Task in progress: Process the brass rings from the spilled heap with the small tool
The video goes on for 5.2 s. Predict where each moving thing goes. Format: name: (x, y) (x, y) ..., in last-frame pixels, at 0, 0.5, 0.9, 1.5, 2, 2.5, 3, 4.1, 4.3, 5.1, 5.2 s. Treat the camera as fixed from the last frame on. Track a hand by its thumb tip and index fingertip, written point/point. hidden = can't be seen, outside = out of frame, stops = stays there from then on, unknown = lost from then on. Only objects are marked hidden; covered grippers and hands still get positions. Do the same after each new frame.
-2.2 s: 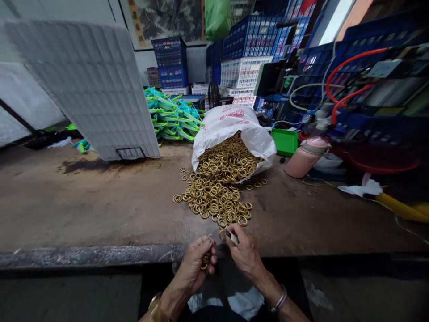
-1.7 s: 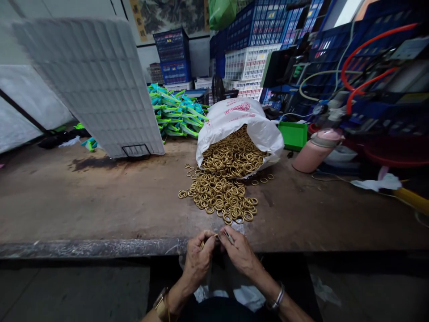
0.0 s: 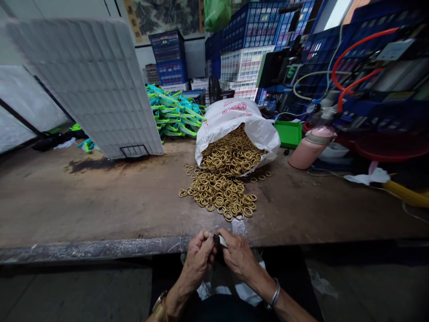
small white-handled cutting tool: (221, 241) (226, 230) (229, 221) (236, 220) (228, 224) (228, 224) (219, 236) (231, 217) (230, 217) (222, 236) (223, 234)
handful of brass rings: hidden hidden (206, 262) (205, 251) (203, 237) hidden hidden (209, 266) (209, 266) (200, 237) (199, 237)
brass ring: (213, 236) (221, 248) hidden hidden hidden hidden hidden hidden hidden hidden hidden
brass ring: hidden hidden hidden (223, 221) (216, 229) (216, 232) (212, 231) hidden hidden hidden hidden
left hand: (213, 235)/(212, 245) (218, 250)/(218, 262) (211, 240)/(215, 243) (213, 230)/(212, 227) (216, 229)/(215, 234) (216, 232)/(217, 242) (215, 231)/(213, 239) (218, 245)/(216, 248) (219, 248)/(219, 243) (212, 228)/(213, 236) (210, 229)/(211, 237)
right hand: (225, 244)/(217, 243) (234, 233)/(228, 231) (234, 222)/(230, 218) (227, 218)/(228, 224) (218, 226)/(222, 234) (218, 225)/(221, 233) (225, 241)/(218, 239) (235, 217)/(232, 216) (236, 220)/(233, 216) (220, 235)/(216, 235) (217, 233)/(216, 234)

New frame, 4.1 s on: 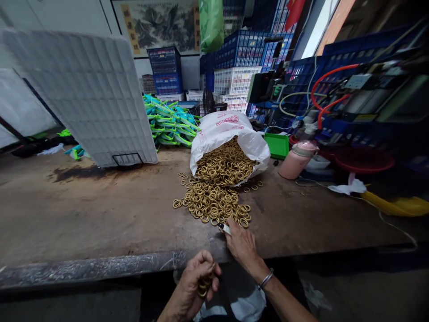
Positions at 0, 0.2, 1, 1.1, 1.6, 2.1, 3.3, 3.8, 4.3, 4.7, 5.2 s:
small white-handled cutting tool: (225, 229) (225, 228) (217, 249) (218, 248) (220, 242) (217, 249) (224, 232) (223, 233) (222, 239) (220, 238) (218, 238)
handful of brass rings: (204, 284) (204, 284) (194, 251) (194, 252) hidden hidden (201, 285) (198, 272) (193, 250) (192, 250) (194, 253)
left hand: (213, 260)/(211, 263) (214, 263)/(214, 257) (207, 242)/(208, 250) (205, 242)/(206, 252) (208, 247)/(209, 259) (206, 247)/(208, 259) (209, 257)/(212, 270) (203, 250)/(207, 254) (207, 242)/(208, 240) (205, 241)/(206, 247) (207, 246)/(207, 255)
right hand: (230, 229)/(227, 228) (231, 231)/(227, 228) (215, 248)/(211, 249) (212, 246)/(211, 247) (209, 242)/(213, 249) (218, 251)/(211, 252) (229, 234)/(227, 228) (234, 236)/(226, 232) (211, 241)/(215, 247) (209, 238)/(212, 246) (209, 239)/(211, 245)

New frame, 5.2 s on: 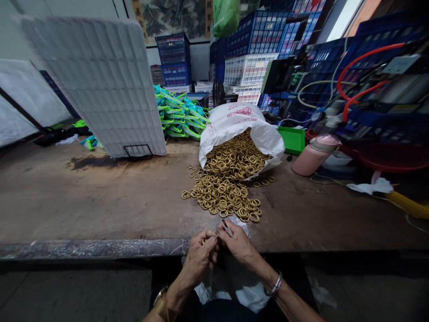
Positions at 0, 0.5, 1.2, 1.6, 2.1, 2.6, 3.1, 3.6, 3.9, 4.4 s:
small white-handled cutting tool: (227, 229) (229, 228) (218, 239) (232, 227) (259, 200) (258, 201) (239, 222) (232, 228) stops
handful of brass rings: (203, 241) (202, 242) (202, 243) (215, 273) hidden hidden hidden hidden hidden hidden
brass ring: (217, 233) (216, 236) (214, 233) (234, 271) hidden hidden hidden hidden hidden hidden
brass ring: hidden hidden hidden hidden hidden (254, 218) (227, 227) (218, 237) (219, 237) (221, 240)
left hand: (217, 235)/(216, 244) (214, 235)/(216, 243) (214, 236)/(213, 243) (229, 268)/(227, 279) unknown
right hand: (218, 229)/(220, 235) (221, 227)/(221, 234) (226, 244)/(217, 240) (242, 234)/(234, 227) (259, 202)/(259, 201) (259, 204)/(255, 202) (229, 225)/(229, 228) (222, 231)/(220, 236) stops

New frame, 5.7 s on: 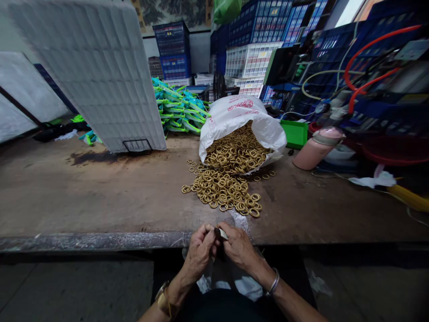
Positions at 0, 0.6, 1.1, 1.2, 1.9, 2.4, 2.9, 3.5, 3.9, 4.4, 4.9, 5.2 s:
small white-handled cutting tool: (221, 233) (218, 228) (223, 207) (223, 207) (227, 221) (225, 221) (217, 230) (217, 228) (211, 207) (206, 206) (217, 209) (222, 208)
left hand: (215, 229)/(215, 238) (215, 234)/(217, 245) (211, 231)/(212, 230) (209, 231)/(213, 231) (214, 223)/(214, 231) (211, 228)/(214, 238) (210, 228)/(209, 235) (211, 233)/(212, 242) (200, 224)/(202, 232) (196, 221)/(199, 228) unknown
right hand: (227, 239)/(219, 237) (226, 235)/(219, 231) (229, 210)/(228, 207) (229, 210)/(227, 206) (216, 221)/(218, 225) (216, 221)/(218, 228) (223, 236)/(215, 234) (222, 234)/(217, 233) (216, 212)/(211, 205) (217, 209)/(210, 206) (211, 210)/(213, 216) (212, 209)/(216, 215)

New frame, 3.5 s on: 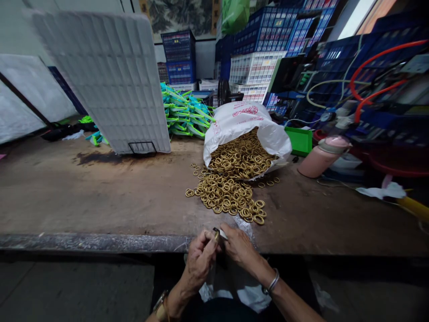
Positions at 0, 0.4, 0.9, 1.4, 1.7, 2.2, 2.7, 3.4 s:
small white-handled cutting tool: (221, 233) (215, 212) (210, 210) (221, 215) (226, 213) (231, 222) (229, 225) (218, 231)
small bunch of brass rings: hidden (202, 251) (200, 242) hidden hidden hidden hidden hidden
brass ring: hidden hidden hidden (212, 213) (215, 218) (218, 229) (216, 232) (214, 223)
left hand: (216, 238)/(216, 248) (204, 229)/(206, 237) (200, 225)/(203, 233) unknown
right hand: (226, 240)/(221, 239) (220, 217)/(215, 210) (220, 214)/(213, 210) (216, 215)/(217, 221) (216, 214)/(221, 220) (218, 224)/(222, 229) (222, 226)/(222, 233) (225, 234)/(217, 231)

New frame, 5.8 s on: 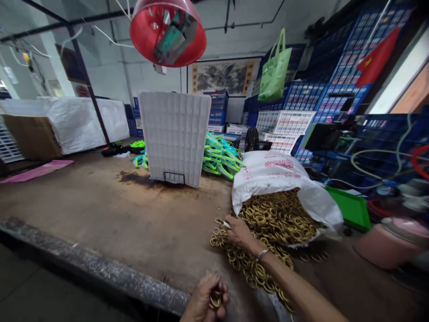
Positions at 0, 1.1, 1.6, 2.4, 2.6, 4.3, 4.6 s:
small white-handled cutting tool: (225, 224) (260, 301) (263, 307) (246, 316) (246, 300) (215, 219) (222, 233)
brass ring: hidden (249, 309) (250, 315) (245, 314) outside hidden hidden
left hand: (219, 272)/(220, 288) (256, 319)/outside (249, 315)/outside (247, 316)/outside outside unknown
right hand: (230, 229)/(226, 228) (250, 299)/(252, 311) (252, 303)/(249, 313) outside/(245, 319) (258, 319)/(247, 306) (211, 222)/(211, 226) unknown

